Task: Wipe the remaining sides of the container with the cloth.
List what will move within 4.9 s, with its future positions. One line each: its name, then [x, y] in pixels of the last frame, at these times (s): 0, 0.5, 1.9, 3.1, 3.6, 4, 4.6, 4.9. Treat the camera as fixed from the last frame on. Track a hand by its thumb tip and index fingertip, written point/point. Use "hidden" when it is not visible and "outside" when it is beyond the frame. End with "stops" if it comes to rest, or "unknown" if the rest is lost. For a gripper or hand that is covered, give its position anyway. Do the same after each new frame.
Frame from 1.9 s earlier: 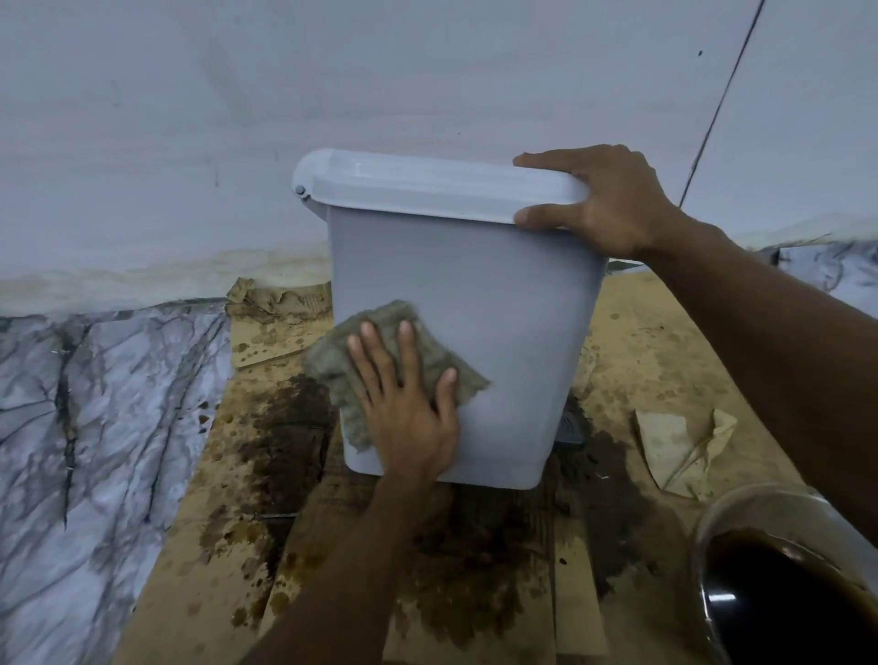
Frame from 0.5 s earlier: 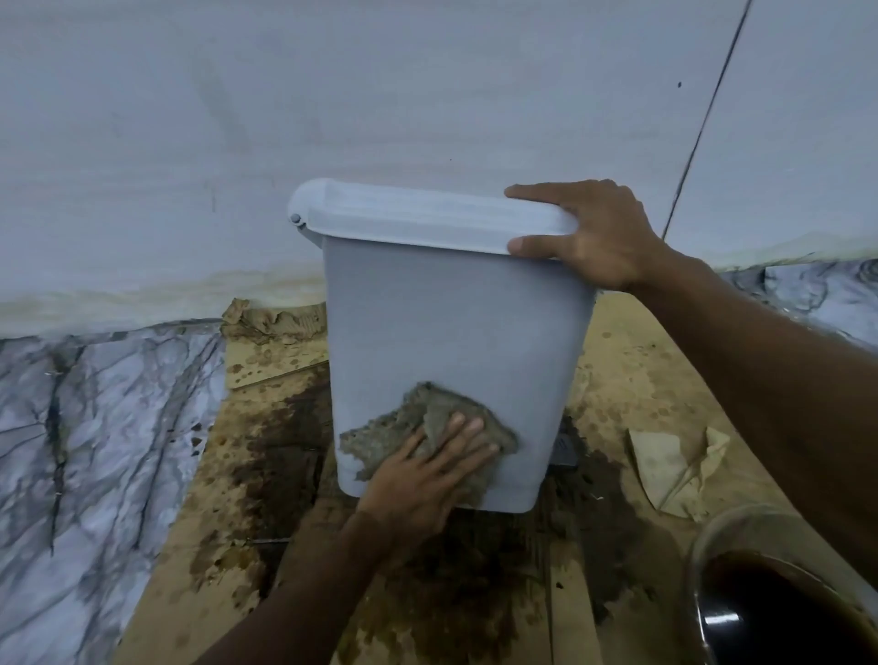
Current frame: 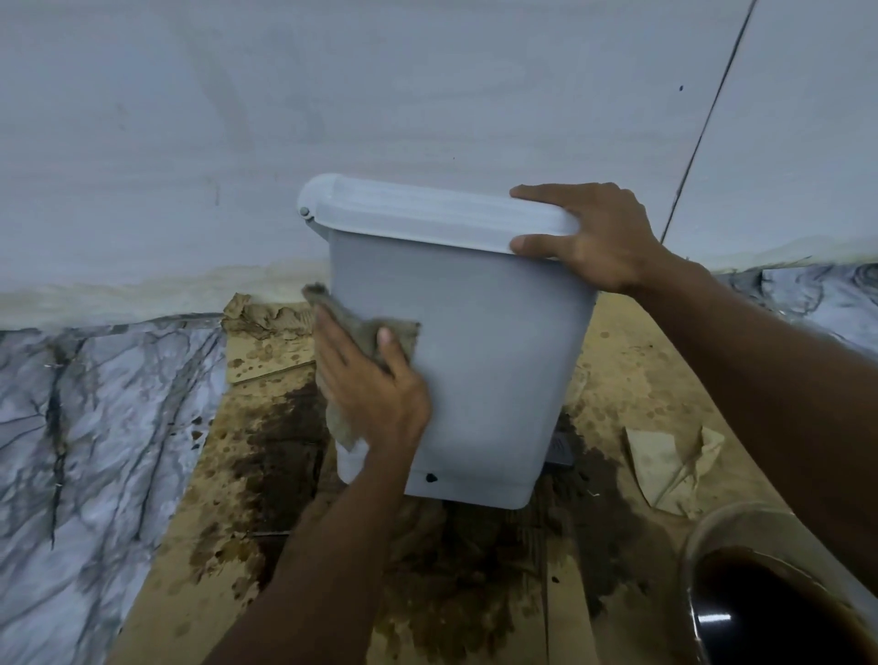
grey pedal bin with white lid: [450, 343] [452, 337] [449, 355] [443, 396] [461, 394] [440, 404] [426, 405] [419, 413]
grey-green cloth: [359, 357] [383, 330] [338, 237] [440, 319] [521, 319] [375, 329] [418, 340] [455, 349]
left hand: [383, 325]/[323, 307] [440, 310]/[377, 282] [368, 204]/[342, 180] [460, 347]/[471, 259] [564, 352]/[555, 265] [405, 360]/[408, 258] [405, 354]/[383, 242] [387, 351]/[365, 244]
right hand: [516, 230]/[514, 185] [517, 228]/[516, 187] [521, 247]/[521, 195] [550, 342]/[521, 250] [549, 351]/[534, 250] [531, 377]/[526, 262] [466, 374]/[455, 261] [497, 374]/[493, 240]

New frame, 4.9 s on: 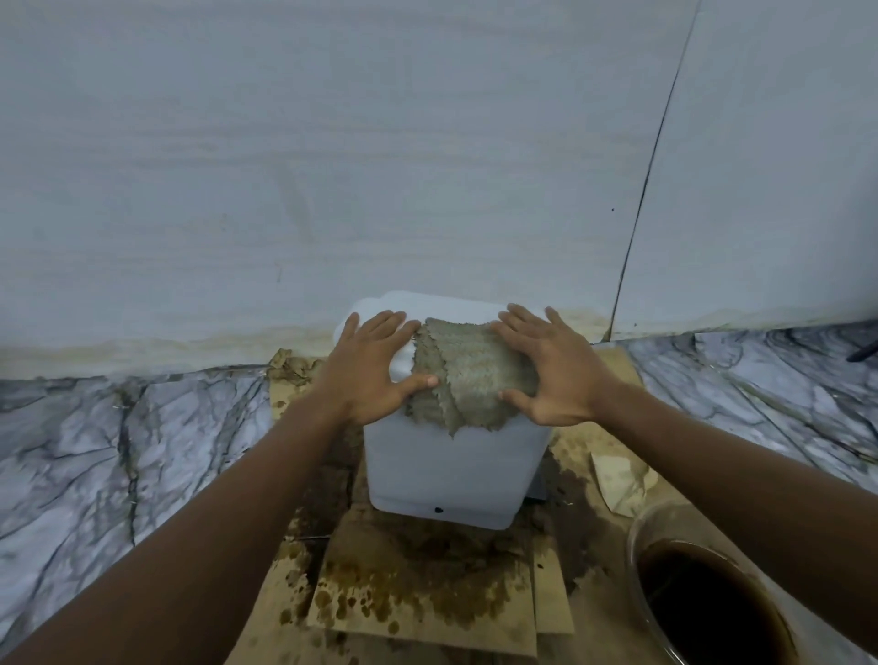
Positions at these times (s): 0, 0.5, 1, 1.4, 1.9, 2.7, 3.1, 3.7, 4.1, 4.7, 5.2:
grey pedal bin with white lid: [450, 411] [453, 405] [453, 402] [455, 403] [455, 403] [455, 403] [455, 406] [478, 413] [471, 395] [432, 423] [460, 444]
grey-green cloth: [471, 374] [512, 374] [546, 378] [538, 377] [511, 372] [463, 364] [392, 357] [416, 363] [413, 333] [343, 344] [409, 376]
left hand: [436, 372]/[417, 315] [436, 365]/[417, 317] [433, 367]/[416, 321] [433, 368]/[415, 323] [433, 369]/[414, 323] [510, 375]/[505, 326] [433, 358]/[421, 318] [462, 372]/[455, 328] [443, 322]/[443, 299] [365, 331]/[368, 305] [451, 379]/[446, 335]
right hand: [495, 387]/[490, 315] [514, 399]/[513, 335] [550, 402]/[540, 341] [545, 404]/[530, 340] [492, 397]/[497, 332] [526, 420]/[533, 324] [506, 404]/[526, 328] [523, 450]/[568, 375] [529, 387]/[532, 322] [423, 464]/[426, 373] [472, 508]/[464, 406]

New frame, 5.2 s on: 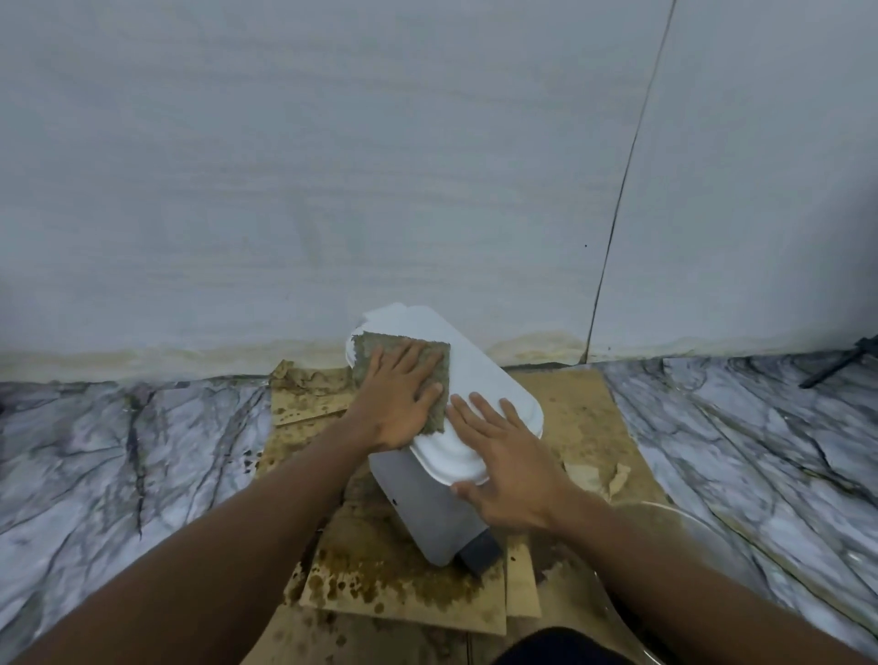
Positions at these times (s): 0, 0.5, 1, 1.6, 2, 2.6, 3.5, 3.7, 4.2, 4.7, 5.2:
grey pedal bin with white lid: [442, 431] [441, 423] [440, 420] [465, 437] [462, 424] [439, 431] [445, 430] [445, 430] [447, 431] [445, 431] [437, 411]
grey-green cloth: [402, 376] [411, 365] [415, 359] [443, 381] [442, 353] [421, 376] [409, 406] [418, 409] [418, 407] [433, 397] [427, 353]
left hand: [436, 378]/[434, 344] [439, 363]/[441, 338] [446, 357]/[447, 333] [467, 382]/[471, 354] [461, 351]/[468, 330] [440, 377]/[441, 347] [433, 417]/[429, 365] [453, 420]/[433, 365] [452, 440]/[452, 393] [461, 392]/[445, 352] [443, 336]/[434, 319]
right hand: [449, 479]/[446, 399] [461, 443]/[446, 373] [464, 447]/[460, 365] [449, 459]/[475, 378] [468, 420]/[475, 352] [440, 458]/[449, 375] [464, 457]/[464, 371] [464, 458]/[465, 371] [460, 452]/[466, 372] [468, 446]/[474, 360] [446, 390]/[450, 332]

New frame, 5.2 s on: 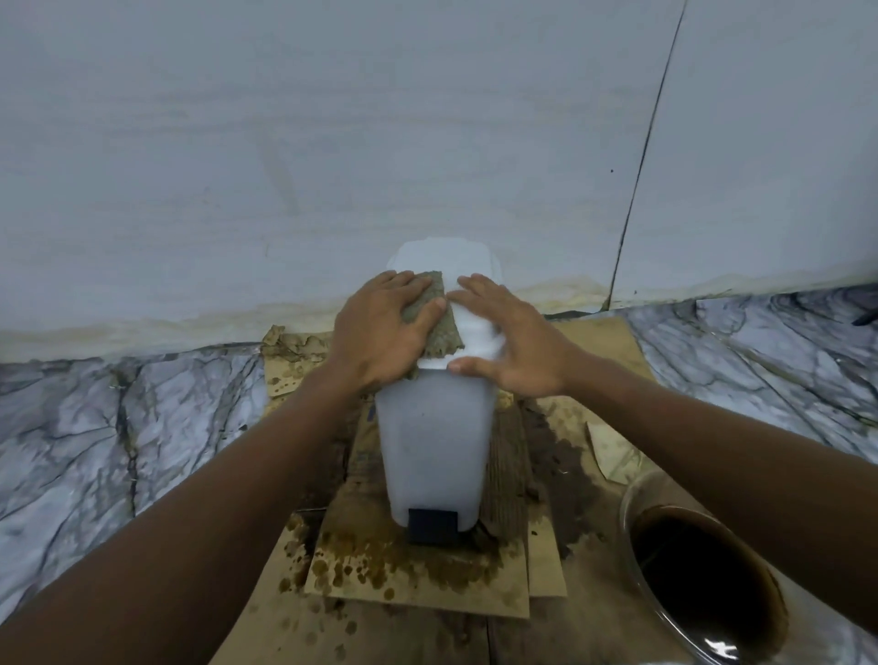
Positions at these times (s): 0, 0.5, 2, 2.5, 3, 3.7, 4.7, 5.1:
grey pedal bin with white lid: [438, 388] [447, 354] [441, 338] stops
grey-green cloth: [423, 317] [417, 276] [438, 309] [442, 380] [444, 389] [402, 392] [438, 331] [449, 332]
left hand: [441, 294]/[429, 271] [436, 292]/[431, 254] [491, 305]/[458, 259] [482, 435]/[499, 411] [468, 431]/[493, 387] [410, 388]/[383, 345] [484, 354]/[486, 307] [496, 362]/[502, 315]
right hand: [448, 362]/[450, 288] [460, 262]/[464, 233] [461, 242]/[458, 218] [475, 244]/[470, 222] [473, 245]/[470, 223] [476, 240]/[473, 222] [471, 244]/[472, 225] [464, 241]/[466, 222]

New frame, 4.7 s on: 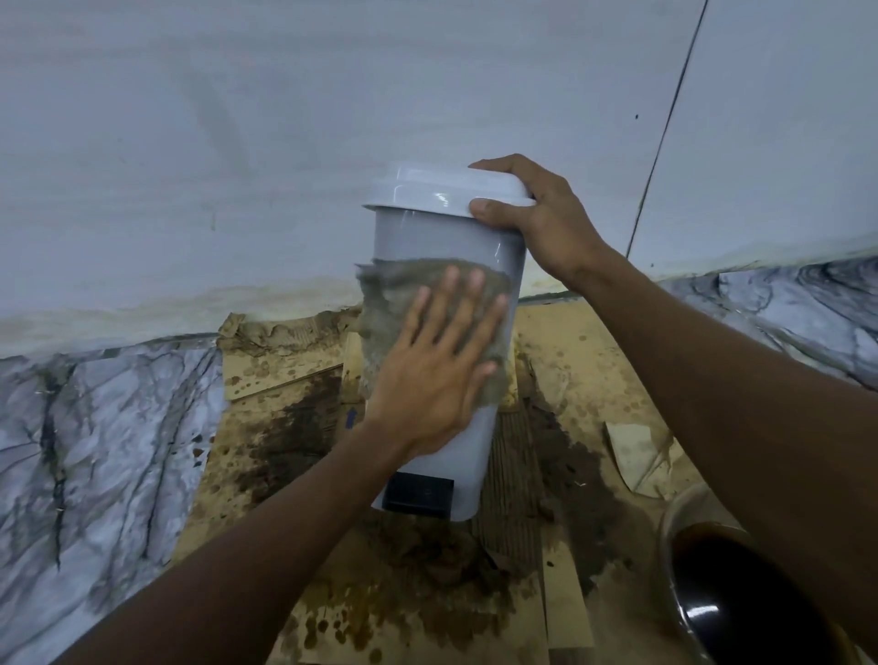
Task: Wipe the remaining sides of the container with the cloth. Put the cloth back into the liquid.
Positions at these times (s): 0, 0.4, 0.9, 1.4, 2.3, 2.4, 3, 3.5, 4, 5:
grey pedal bin with white lid: [443, 343] [433, 344] [428, 345] [431, 347] [427, 353] [429, 351] [427, 381] [421, 409] [430, 417] [430, 417]
grey-green cloth: [429, 329] [443, 330] [435, 327] [446, 330] [419, 323] [416, 296] [355, 336] [369, 328] [395, 433] [773, 585]
left hand: [492, 359]/[494, 296] [509, 370]/[515, 306] [482, 363]/[483, 281] [512, 379]/[526, 316] [472, 350]/[452, 271] [453, 302]/[400, 234] [278, 283]/[306, 279] [464, 298]/[472, 269] [417, 387]/[423, 355] [701, 511]/[742, 495]
right hand: [474, 206]/[473, 179] [464, 201]/[465, 175] [464, 204]/[463, 176] [463, 209]/[462, 178] [457, 212]/[455, 181] [455, 212]/[451, 180] [449, 282]/[446, 228] [435, 388]/[457, 272] [420, 388]/[452, 302] outside

